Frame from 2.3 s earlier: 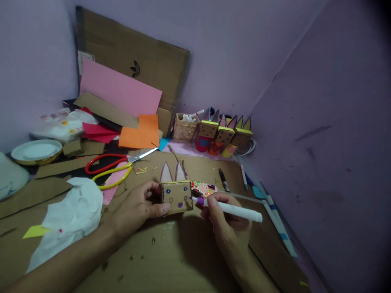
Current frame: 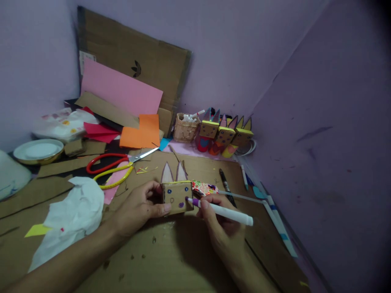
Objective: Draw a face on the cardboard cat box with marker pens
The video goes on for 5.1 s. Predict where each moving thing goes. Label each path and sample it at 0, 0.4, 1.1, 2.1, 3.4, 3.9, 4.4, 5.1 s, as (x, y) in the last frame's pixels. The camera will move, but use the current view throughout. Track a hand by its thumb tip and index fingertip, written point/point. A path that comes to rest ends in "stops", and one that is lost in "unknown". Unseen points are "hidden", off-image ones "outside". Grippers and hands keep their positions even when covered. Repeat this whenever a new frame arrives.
white marker with purple tip: (221, 211) (223, 211) (222, 218) (208, 219) stops
left hand: (172, 205)/(163, 196) (173, 205)/(164, 196) (176, 207)/(166, 197) (175, 210)/(165, 198) (177, 210)/(166, 198) (178, 210)/(166, 198) stops
right hand: (203, 201)/(200, 206) (203, 202)/(200, 205) (201, 207)/(197, 210) (192, 211)/(188, 212) stops

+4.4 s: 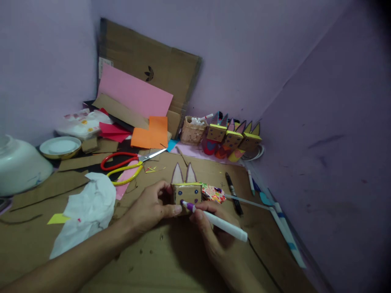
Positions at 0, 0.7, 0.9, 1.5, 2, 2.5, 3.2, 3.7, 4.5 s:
cardboard cat box: (188, 199) (188, 198) (188, 198) (184, 195) (184, 195) (182, 186) stops
white marker with purple tip: (215, 220) (217, 219) (216, 220) (230, 210) (245, 212) (244, 214) (230, 225) (222, 233) (208, 251)
white cap of purple marker: hidden hidden hidden hidden hidden hidden (152, 219) (155, 217) (176, 239)
left hand: (186, 209)/(175, 197) (189, 209)/(176, 197) (187, 208)/(175, 196) (180, 200)/(173, 192) (180, 200)/(173, 193) (169, 180)/(165, 185) (149, 212)/(162, 192) (150, 212)/(163, 192) (171, 247)/(170, 223)
right hand: (199, 211)/(194, 211) (200, 210)/(195, 210) (199, 211)/(195, 210) (215, 195)/(208, 189) (230, 203)/(221, 196) (227, 202)/(220, 199) (218, 215)/(212, 215) (204, 221)/(200, 211) (179, 247)/(182, 235)

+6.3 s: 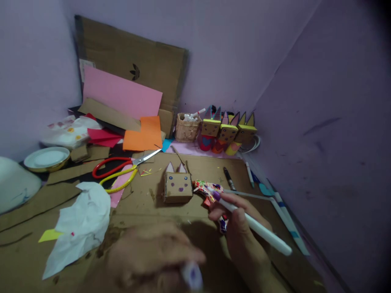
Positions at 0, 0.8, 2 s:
white marker with purple tip: (250, 221) (233, 240) (216, 224)
white cap of purple marker: (193, 276) (183, 225) (178, 225)
left hand: (186, 263)/(201, 261) (178, 225)/(192, 228) (177, 225)/(184, 227)
right hand: (237, 211)/(223, 197) (212, 229)/(213, 240) (202, 221)/(201, 223)

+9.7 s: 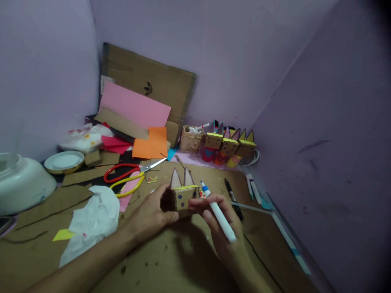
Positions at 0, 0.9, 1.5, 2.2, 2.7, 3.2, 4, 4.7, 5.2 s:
white marker with blue tip: (218, 212) (235, 209) (229, 215) (234, 208) (227, 207) (227, 208) (227, 208) (225, 213) (213, 212)
right hand: (205, 209)/(206, 203) (223, 202)/(214, 203) (208, 208)/(208, 210) (215, 200)/(214, 207) (211, 201)/(207, 205) (210, 201)/(207, 205) (210, 201)/(207, 204) (208, 206)/(205, 209) (196, 207)/(193, 209)

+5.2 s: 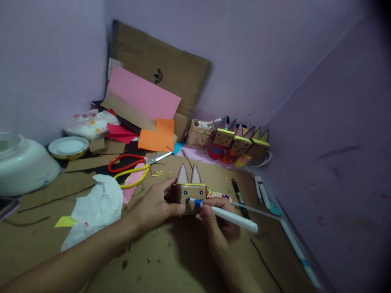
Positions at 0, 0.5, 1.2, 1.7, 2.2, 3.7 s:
white marker with blue tip: (223, 214) (221, 214) (221, 215) (227, 216) (221, 213) (232, 222)
right hand: (204, 206)/(201, 208) (202, 206)/(200, 208) (201, 207)/(199, 208) (206, 207)/(205, 208) (203, 206)/(199, 207) (213, 213)/(210, 218)

